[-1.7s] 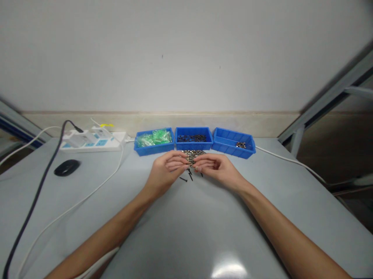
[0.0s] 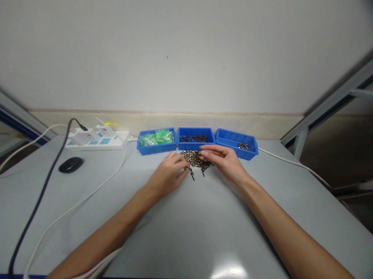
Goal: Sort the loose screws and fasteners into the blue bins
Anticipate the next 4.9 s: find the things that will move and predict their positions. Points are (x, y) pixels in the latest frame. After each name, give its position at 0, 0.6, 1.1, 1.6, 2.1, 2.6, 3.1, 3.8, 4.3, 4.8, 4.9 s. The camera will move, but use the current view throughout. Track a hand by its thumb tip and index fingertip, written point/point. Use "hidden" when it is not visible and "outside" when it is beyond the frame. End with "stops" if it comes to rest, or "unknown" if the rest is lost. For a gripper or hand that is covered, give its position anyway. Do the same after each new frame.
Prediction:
black screw: hidden hidden (189, 175) (189, 175) (193, 166) hidden hidden hidden hidden hidden hidden
left hand: (189, 170)/(190, 170) (187, 167)/(187, 170) (189, 169)/(187, 167) (186, 172)/(187, 174) (189, 168)/(188, 167) (194, 178)/(194, 178) (198, 175)/(197, 178) (194, 171)/(196, 168) (198, 165)/(198, 167) stops
right hand: (202, 154)/(201, 147) (208, 153)/(207, 143) (196, 175)/(191, 167) (207, 151)/(206, 135) (199, 170)/(196, 163) (204, 152)/(201, 145) (208, 155)/(205, 152) (201, 161)/(199, 156) (213, 151)/(211, 140) (214, 151)/(211, 143) (213, 151)/(211, 143)

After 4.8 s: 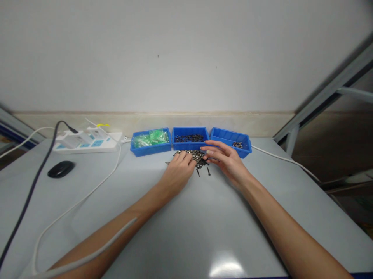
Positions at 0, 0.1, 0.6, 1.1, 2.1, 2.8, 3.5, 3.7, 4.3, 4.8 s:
left hand: (194, 166)/(192, 167) (194, 167)/(193, 168) (195, 167)/(196, 167) (191, 166)/(192, 167) (194, 169)/(193, 170) (195, 169)/(192, 167) (197, 176)/(197, 176) (192, 172)/(197, 174) (193, 165)/(194, 161) (194, 167)/(196, 163)
right hand: (208, 151)/(205, 143) (208, 151)/(206, 143) (207, 151)/(205, 144) (201, 160)/(199, 156) (207, 152)/(207, 139) (198, 167)/(195, 165) (201, 144)/(201, 137) (206, 148)/(204, 144) (202, 164)/(198, 159) (201, 158)/(199, 154)

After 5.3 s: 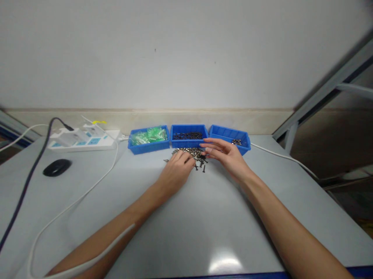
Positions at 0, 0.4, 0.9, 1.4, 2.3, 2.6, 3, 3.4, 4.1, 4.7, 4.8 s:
left hand: (193, 165)/(193, 167) (191, 164)/(190, 163) (192, 166)/(194, 165) (195, 164)/(196, 164) (195, 168)/(195, 169) (192, 165)/(193, 167) (191, 164)/(190, 164) (205, 178)/(208, 173) (190, 168)/(195, 169) (189, 163)/(190, 162) (191, 165)/(192, 162)
right hand: (206, 150)/(204, 141) (199, 169)/(194, 162) (205, 144)/(205, 131) (205, 153)/(202, 147) (206, 146)/(204, 135) (206, 153)/(203, 150) (197, 167)/(194, 162) (202, 144)/(202, 127) (206, 152)/(204, 142) (199, 165)/(196, 161) (199, 160)/(197, 159)

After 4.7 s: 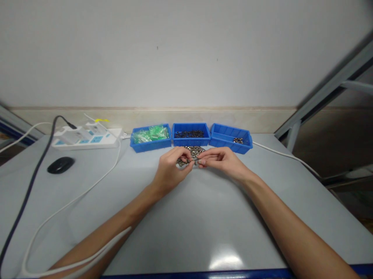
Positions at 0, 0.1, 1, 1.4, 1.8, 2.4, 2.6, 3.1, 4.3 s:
black screw: hidden hidden hidden (198, 161) (201, 146) hidden hidden hidden hidden
left hand: (191, 161)/(191, 160) (193, 163)/(193, 160) (194, 165)/(202, 165) (194, 162)/(196, 152) (191, 168)/(201, 158) (182, 156)/(185, 156) (178, 153)/(182, 152) (186, 171)/(188, 173) (192, 174)/(194, 176)
right hand: (201, 163)/(198, 159) (201, 158)/(199, 157) (207, 148)/(205, 140) (202, 163)/(198, 159) (203, 149)/(202, 144) (208, 152)/(206, 148) (203, 157)/(198, 155) (198, 158)/(191, 155) (203, 135)/(204, 131)

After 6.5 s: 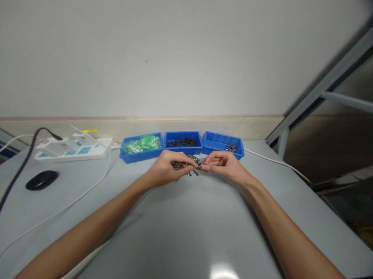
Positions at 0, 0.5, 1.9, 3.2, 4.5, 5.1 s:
black screw: (199, 167) (188, 154) hidden hidden hidden hidden
black screw: hidden hidden hidden (183, 176) (190, 171) hidden
left hand: (193, 166)/(197, 166) (183, 155)/(189, 154) (178, 148)/(182, 147) (179, 168)/(187, 169) (180, 175)/(189, 172) (178, 149)/(182, 137)
right hand: (204, 168)/(205, 165) (203, 176)/(201, 174) (195, 175)/(196, 169) (195, 173)/(199, 165) (195, 175)/(199, 167) (204, 162)/(201, 157)

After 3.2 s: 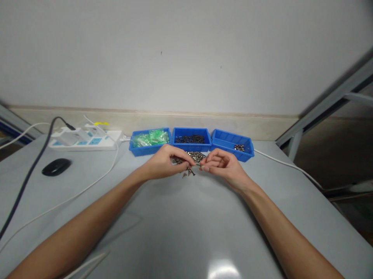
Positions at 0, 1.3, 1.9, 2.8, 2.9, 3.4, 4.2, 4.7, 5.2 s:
black screw: (192, 171) (199, 168) hidden hidden hidden hidden hidden hidden hidden
black screw: hidden hidden hidden hidden hidden (204, 160) (186, 138) hidden hidden
left hand: (188, 164)/(196, 165) (189, 171)/(198, 168) (187, 145)/(191, 133) (194, 166)/(203, 163) (195, 168)/(205, 165) (196, 163)/(202, 160) (190, 136)/(186, 135) (194, 151)/(196, 150) (193, 163)/(199, 164)
right hand: (204, 169)/(208, 162) (204, 171)/(208, 164) (212, 159)/(209, 154) (212, 167)/(205, 162) (211, 167)/(205, 164) (209, 165)/(208, 160) (208, 161)/(213, 159) (209, 164)/(210, 158) (207, 160)/(209, 153)

